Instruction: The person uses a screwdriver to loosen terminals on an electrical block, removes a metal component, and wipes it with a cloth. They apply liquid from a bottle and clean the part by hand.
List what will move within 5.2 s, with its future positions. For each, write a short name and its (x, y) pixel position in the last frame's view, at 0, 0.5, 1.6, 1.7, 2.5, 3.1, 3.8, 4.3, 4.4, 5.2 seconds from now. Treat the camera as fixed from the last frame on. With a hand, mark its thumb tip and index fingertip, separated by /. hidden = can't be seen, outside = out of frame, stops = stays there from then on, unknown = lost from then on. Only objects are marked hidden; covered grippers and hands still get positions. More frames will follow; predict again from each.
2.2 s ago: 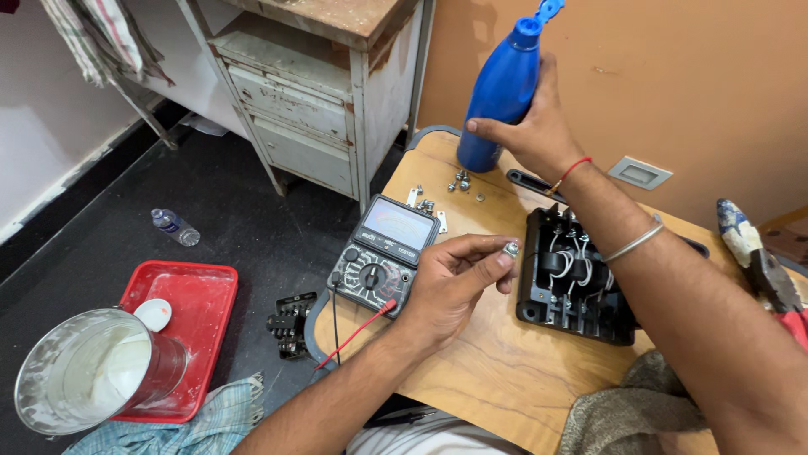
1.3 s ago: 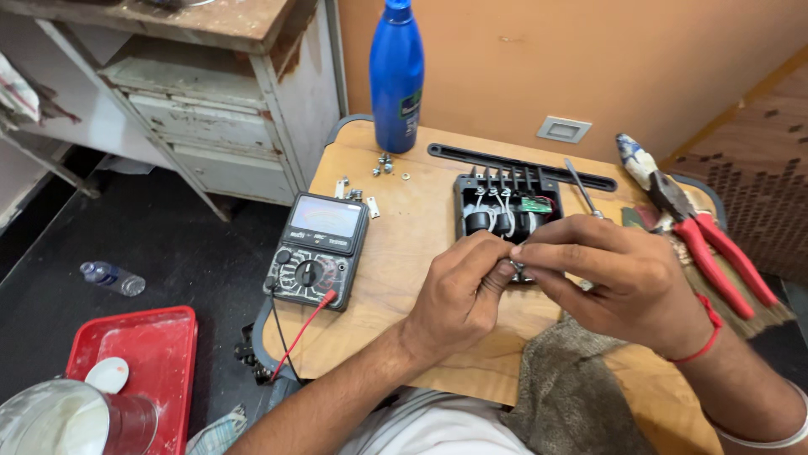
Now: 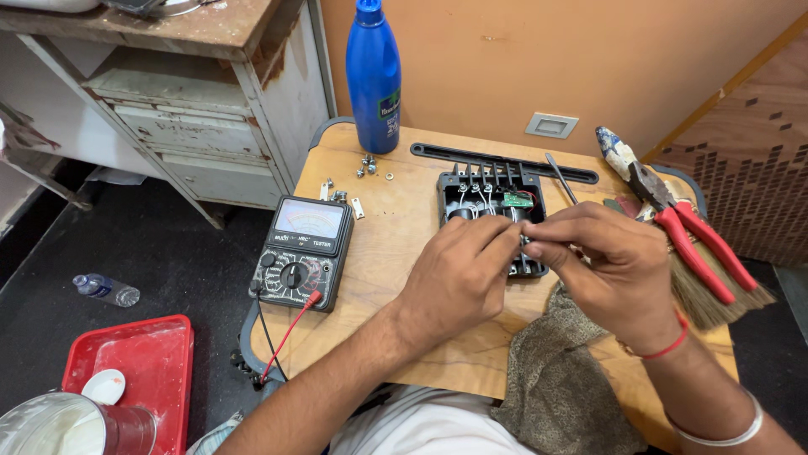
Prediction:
small metal terminal piece with screw: (524, 239) (532, 245) (522, 261) (527, 261) (561, 300) (590, 332) (586, 312) (584, 300) (584, 298) (572, 299)
grey-brown cloth rag: (562, 379) (562, 379) (562, 379) (581, 383) (594, 375) (601, 381) (619, 374) (598, 358) (591, 357) (598, 345)
left hand: (502, 258)/(517, 233) (520, 259)/(506, 251) (510, 255)/(518, 274) (512, 255)/(515, 280) (565, 318)/(570, 317) (561, 348)/(575, 341) (581, 292)/(572, 286) (590, 320)/(587, 295) (586, 314)/(586, 290) (579, 303)/(582, 285)
right hand: (530, 244)/(531, 227) (546, 248)/(539, 236) (589, 304)/(614, 297) (575, 322)/(603, 289) (580, 319)/(579, 299) (608, 321)/(609, 314) (617, 309)/(621, 296) (603, 295)/(612, 285) (596, 293)/(608, 283) (598, 295)/(603, 262)

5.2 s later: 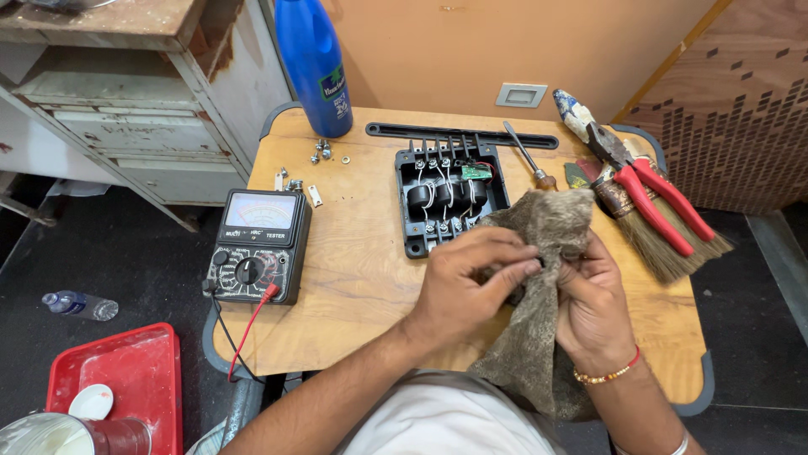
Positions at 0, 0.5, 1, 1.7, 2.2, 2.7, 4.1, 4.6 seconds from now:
small metal terminal piece with screw: (526, 266) (518, 267) (545, 258) hidden hidden hidden hidden hidden
grey-brown cloth rag: (537, 310) (514, 324) (526, 329) (528, 341) (524, 354) (529, 345) (516, 324) (521, 322)
left hand: (529, 270)/(531, 252) (517, 268)/(514, 255) (531, 289)/(535, 266) (515, 284)/(526, 254) (515, 298)/(508, 291) (531, 298)/(531, 276) (503, 282)/(507, 260) (512, 274)/(523, 255)
right hand: (554, 260)/(558, 226) (539, 271)/(540, 258) (563, 259)/(563, 249) (542, 258)/(550, 251) (541, 269)/(543, 263) (540, 280)/(544, 260) (530, 273)/(530, 258) (537, 276)/(540, 232)

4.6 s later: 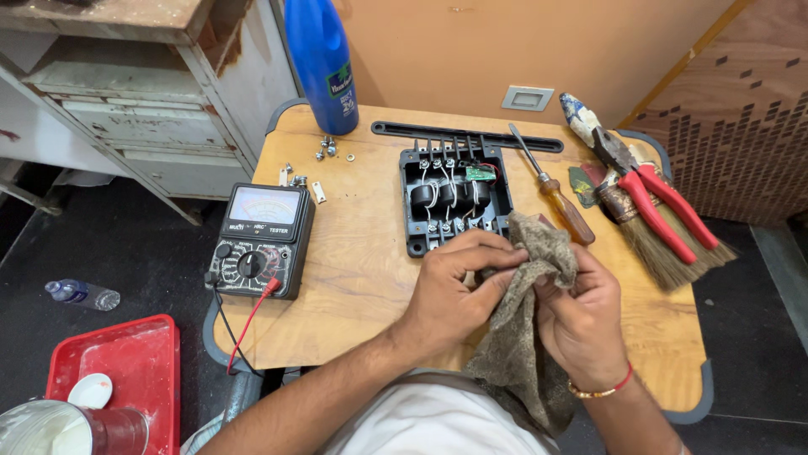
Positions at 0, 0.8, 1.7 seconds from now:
left hand: (512, 275)/(523, 256) (506, 288)/(519, 264) (493, 275)/(502, 256)
right hand: (537, 278)/(541, 234) (536, 286)/(537, 265) (549, 274)/(543, 237)

